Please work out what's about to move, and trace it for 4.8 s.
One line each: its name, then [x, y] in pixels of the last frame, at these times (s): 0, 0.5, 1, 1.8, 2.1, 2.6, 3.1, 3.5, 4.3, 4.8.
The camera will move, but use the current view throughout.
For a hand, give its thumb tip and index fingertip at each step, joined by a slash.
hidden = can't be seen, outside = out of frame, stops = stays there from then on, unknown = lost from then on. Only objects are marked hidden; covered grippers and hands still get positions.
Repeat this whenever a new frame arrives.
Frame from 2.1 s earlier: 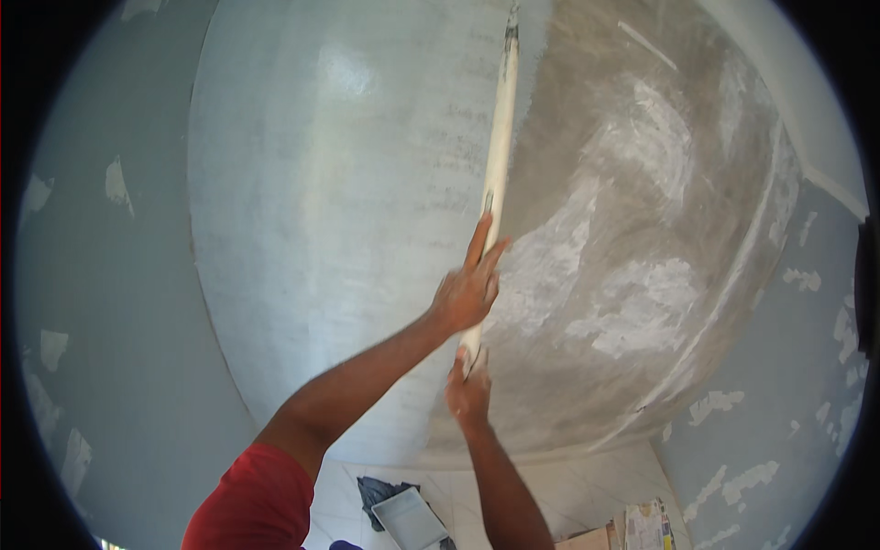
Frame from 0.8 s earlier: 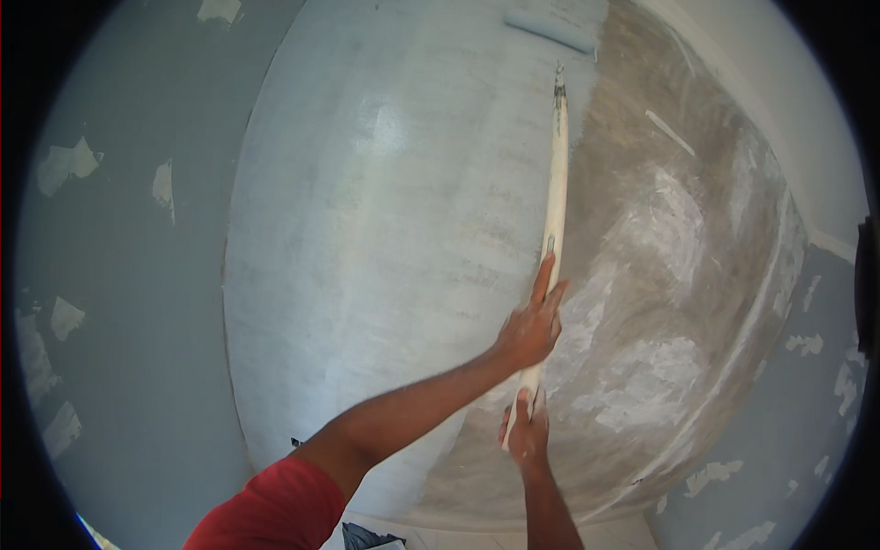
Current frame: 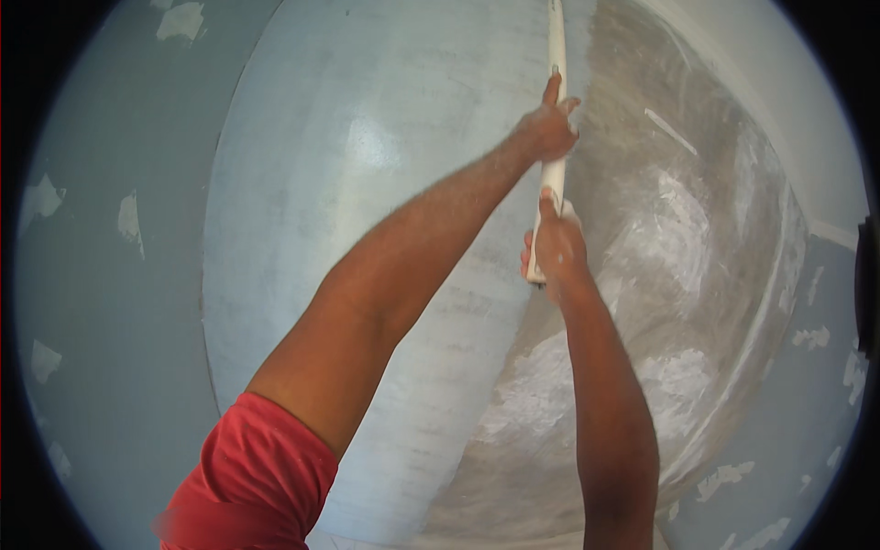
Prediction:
paint roller on a long cream pole: [557, 52] [514, 317] [455, 435] [580, 140] [606, 68] [580, 225] [467, 493] outside [448, 506] outside
left hand: [572, 132]/[577, 103] [499, 463]/[515, 433] outside [574, 238]/[587, 203] [612, 143]/[615, 115] [569, 347]/[581, 300] outside/[450, 544] outside [467, 541]/[454, 541] outside
right hand: [551, 194]/[542, 220] [469, 509]/[467, 512] outside [548, 304]/[529, 320] [600, 193]/[581, 224] [533, 412]/[525, 426] outside outside outside unknown

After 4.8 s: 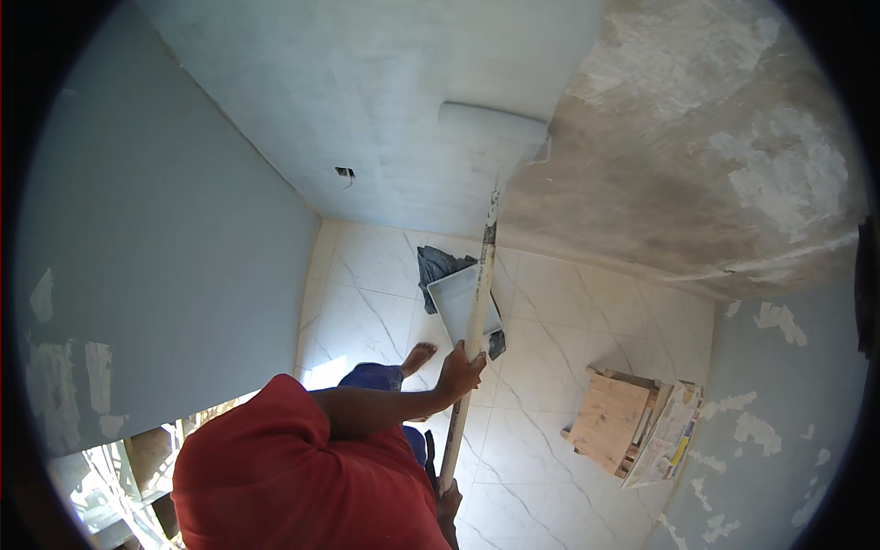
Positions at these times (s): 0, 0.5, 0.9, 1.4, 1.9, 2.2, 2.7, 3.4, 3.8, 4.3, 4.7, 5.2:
paint roller on a long cream pole: [477, 309] [465, 319] [458, 301] [454, 310] [449, 301] [451, 300] [448, 307] [467, 303] [462, 311] [461, 314] [446, 332] [455, 302]
left hand: [485, 353]/[475, 353] [473, 343]/[464, 348] [463, 318]/[459, 323] [456, 331]/[453, 337] [451, 320]/[450, 327] [451, 318]/[448, 325] [454, 325]/[451, 329] [470, 319]/[467, 324] [469, 326]/[465, 332] [469, 335]/[465, 339] [473, 355]/[466, 361] [461, 320]/[457, 327]
right hand: [438, 477]/[442, 481] [444, 460]/[449, 471] [445, 407]/[450, 422] [435, 420]/[440, 435] [436, 411]/[443, 426] [437, 407]/[444, 423] [432, 419]/[438, 434] [458, 399]/[462, 414] [455, 415]/[460, 429] [454, 432]/[460, 444] [433, 486]/[444, 492] [449, 412]/[455, 426]

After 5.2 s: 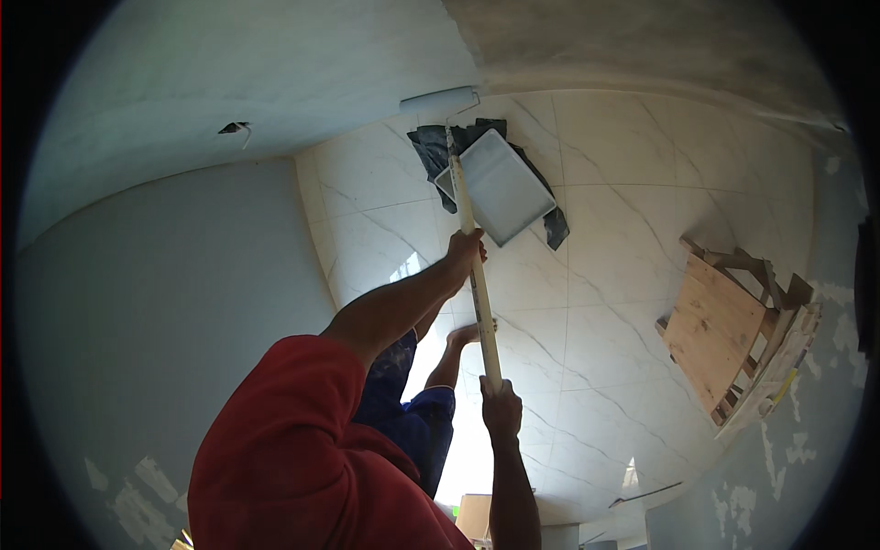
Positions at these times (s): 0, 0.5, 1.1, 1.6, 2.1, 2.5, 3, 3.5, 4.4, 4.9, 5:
paint roller on a long cream pole: [465, 213] [459, 259] [370, 273] [427, 285] [451, 238] [410, 237] [390, 274] [386, 235] [349, 286] [384, 242] [360, 229]
left hand: [485, 233]/[483, 244] [482, 297]/[477, 294] [415, 443]/[408, 428] [446, 361]/[442, 358] [472, 269]/[466, 274] [441, 255]/[441, 264] [425, 290]/[426, 300] [417, 256]/[414, 264] [366, 330]/[365, 329] [408, 266]/[409, 274] [395, 255]/[396, 263]
right hand: [486, 383]/[500, 395] [476, 446]/[490, 453] [447, 478]/[462, 476] [450, 470]/[465, 471] [459, 430]/[474, 436] [422, 414]/[438, 419] [394, 430]/[411, 436] [380, 391]/[397, 398] [383, 454]/[401, 455] [385, 402]/[401, 409] [376, 389]/[393, 395]

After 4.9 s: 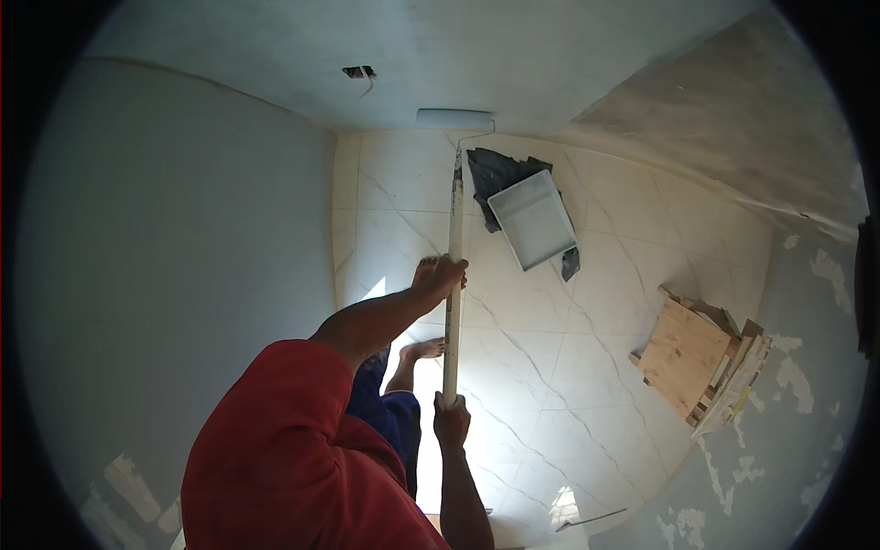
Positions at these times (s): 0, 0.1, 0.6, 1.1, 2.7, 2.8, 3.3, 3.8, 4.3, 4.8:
paint roller on a long cream pole: [455, 236] [430, 219] [444, 262] [450, 252] [453, 252] [461, 239] [499, 97] [451, 261] [431, 229] [419, 214]
left hand: [465, 265]/[463, 273] [450, 252]/[447, 261] [461, 300]/[449, 289] [465, 361]/[453, 349] [471, 339]/[455, 331] [477, 351]/[459, 337] [529, 367]/[484, 306] [461, 332]/[449, 322] [443, 261]/[437, 263] [434, 239]/[430, 243]
right hand: [439, 395]/[450, 403] [432, 381]/[444, 389] [427, 442]/[442, 445] [419, 459]/[436, 456] [428, 448]/[444, 449] [429, 445]/[444, 447] [420, 421]/[438, 418] [419, 450]/[437, 451] [410, 399]/[424, 402] [406, 361]/[415, 364]

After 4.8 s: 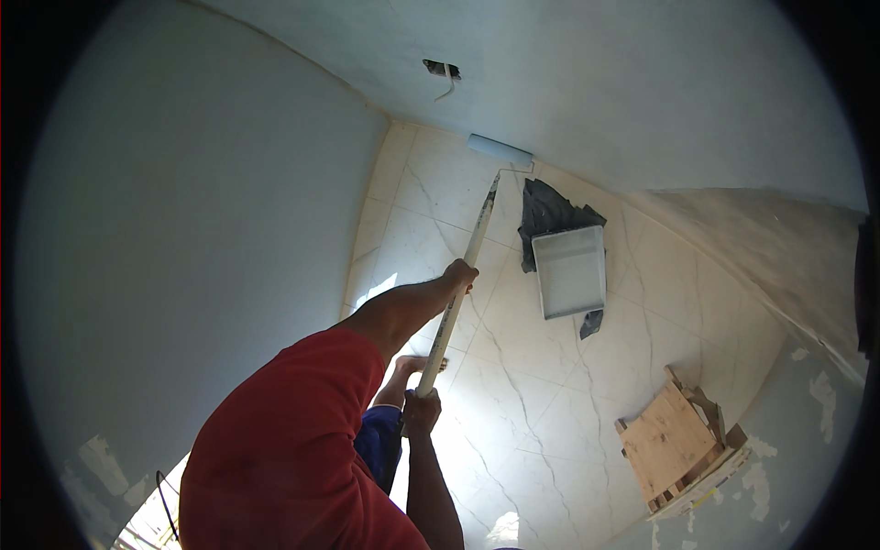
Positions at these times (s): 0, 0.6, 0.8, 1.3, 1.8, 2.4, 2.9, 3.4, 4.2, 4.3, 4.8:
paint roller on a long cream pole: [473, 247] [484, 309] [485, 330] [496, 382] hidden [523, 327] [460, 334] [441, 390] [404, 294] [391, 290] hidden
left hand: [479, 275]/[473, 277] [489, 356]/[473, 347] [488, 391]/[473, 375] [472, 463]/[462, 429] unknown
right hand: [413, 394]/[420, 399] [399, 484]/[410, 482] [392, 499]/[406, 496] [375, 492]/[395, 492] [380, 517]/[409, 515] [394, 463]/[411, 466] [388, 467]/[404, 469] [388, 499]/[402, 495] [341, 448]/[361, 445] [344, 449]/[364, 445] [303, 433]/[328, 434]

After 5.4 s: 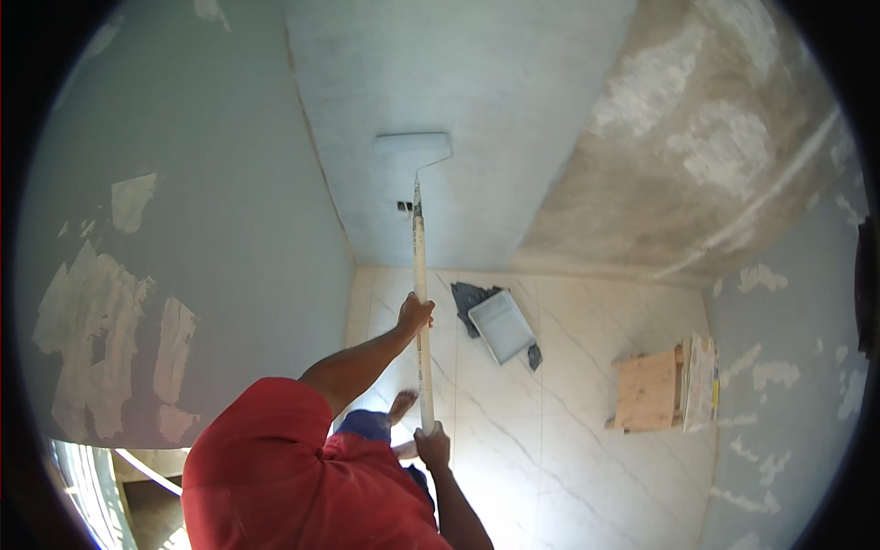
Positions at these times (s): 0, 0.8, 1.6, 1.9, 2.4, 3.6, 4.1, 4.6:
paint roller on a long cream pole: [421, 278] [536, 389] [575, 348] [573, 340] [573, 338] [564, 336] [573, 345] [585, 362]
left hand: [432, 302]/[423, 301] [549, 414]/[548, 409] [712, 267]/[716, 244] [771, 268]/[770, 247] [782, 347]/[788, 336] [776, 376]/[779, 378] [549, 408]/[538, 390] [527, 479]/[520, 473]
right hand: [417, 430]/[430, 427] [540, 492]/[548, 488] [613, 376]/[619, 379] [611, 368]/[616, 369] [605, 363]/[610, 365] [599, 360]/[607, 362] [614, 373]/[620, 375] [626, 389]/[631, 388]

